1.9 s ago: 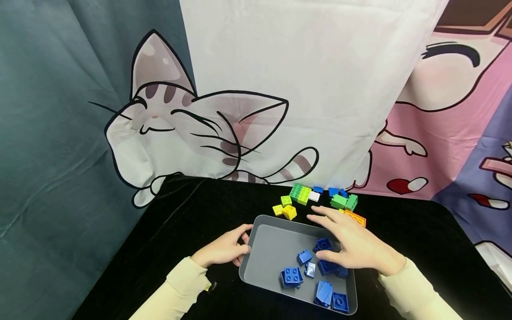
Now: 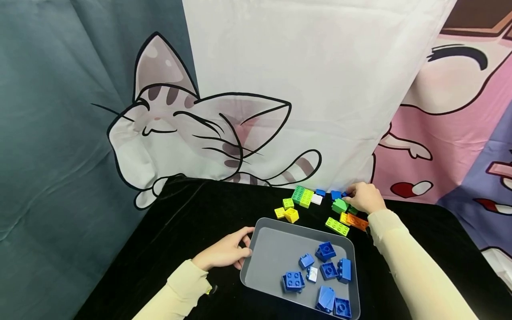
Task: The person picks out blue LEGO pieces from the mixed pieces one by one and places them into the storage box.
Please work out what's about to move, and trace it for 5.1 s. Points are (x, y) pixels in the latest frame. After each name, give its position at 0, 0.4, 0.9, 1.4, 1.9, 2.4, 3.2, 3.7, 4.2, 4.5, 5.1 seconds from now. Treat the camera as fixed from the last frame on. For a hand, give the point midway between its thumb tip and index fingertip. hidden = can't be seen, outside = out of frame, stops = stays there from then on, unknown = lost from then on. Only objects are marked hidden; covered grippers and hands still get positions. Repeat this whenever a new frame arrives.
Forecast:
small blue LEGO piece: (346, 195) (345, 195) (348, 191) (354, 193) (348, 220) (338, 252) (317, 280) stops
right hand: (346, 197) (347, 198) (350, 194) (356, 196) (351, 224) (338, 256) (320, 262) (318, 231) (321, 203) (327, 196) (330, 196)

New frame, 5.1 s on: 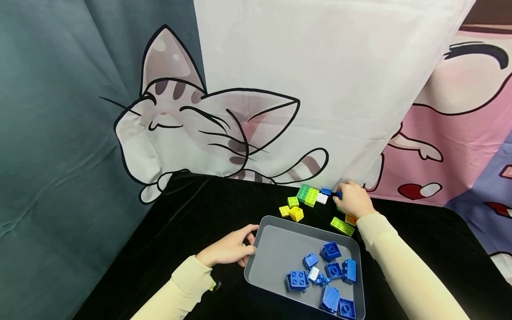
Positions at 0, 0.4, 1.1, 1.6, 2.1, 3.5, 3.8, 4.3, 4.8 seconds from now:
blue LEGO brick: (339, 195) (340, 195) (347, 195) (365, 207) (367, 242) (344, 288) stops
right hand: (336, 196) (338, 196) (345, 197) (364, 211) (368, 249) (345, 283) (340, 278) (333, 252) (326, 219)

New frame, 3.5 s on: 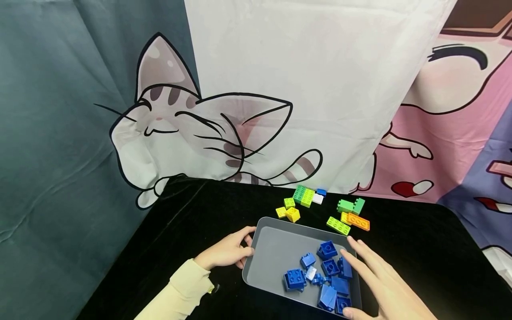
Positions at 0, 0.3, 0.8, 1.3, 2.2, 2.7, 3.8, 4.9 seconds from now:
flat blue LEGO brick: (321, 192) (321, 192) (321, 192) (321, 192) (321, 193) (322, 194) (335, 198) (340, 246)
right hand: (341, 280) (336, 275) (329, 250) (321, 218) (317, 196) (321, 195) (335, 200) (339, 250)

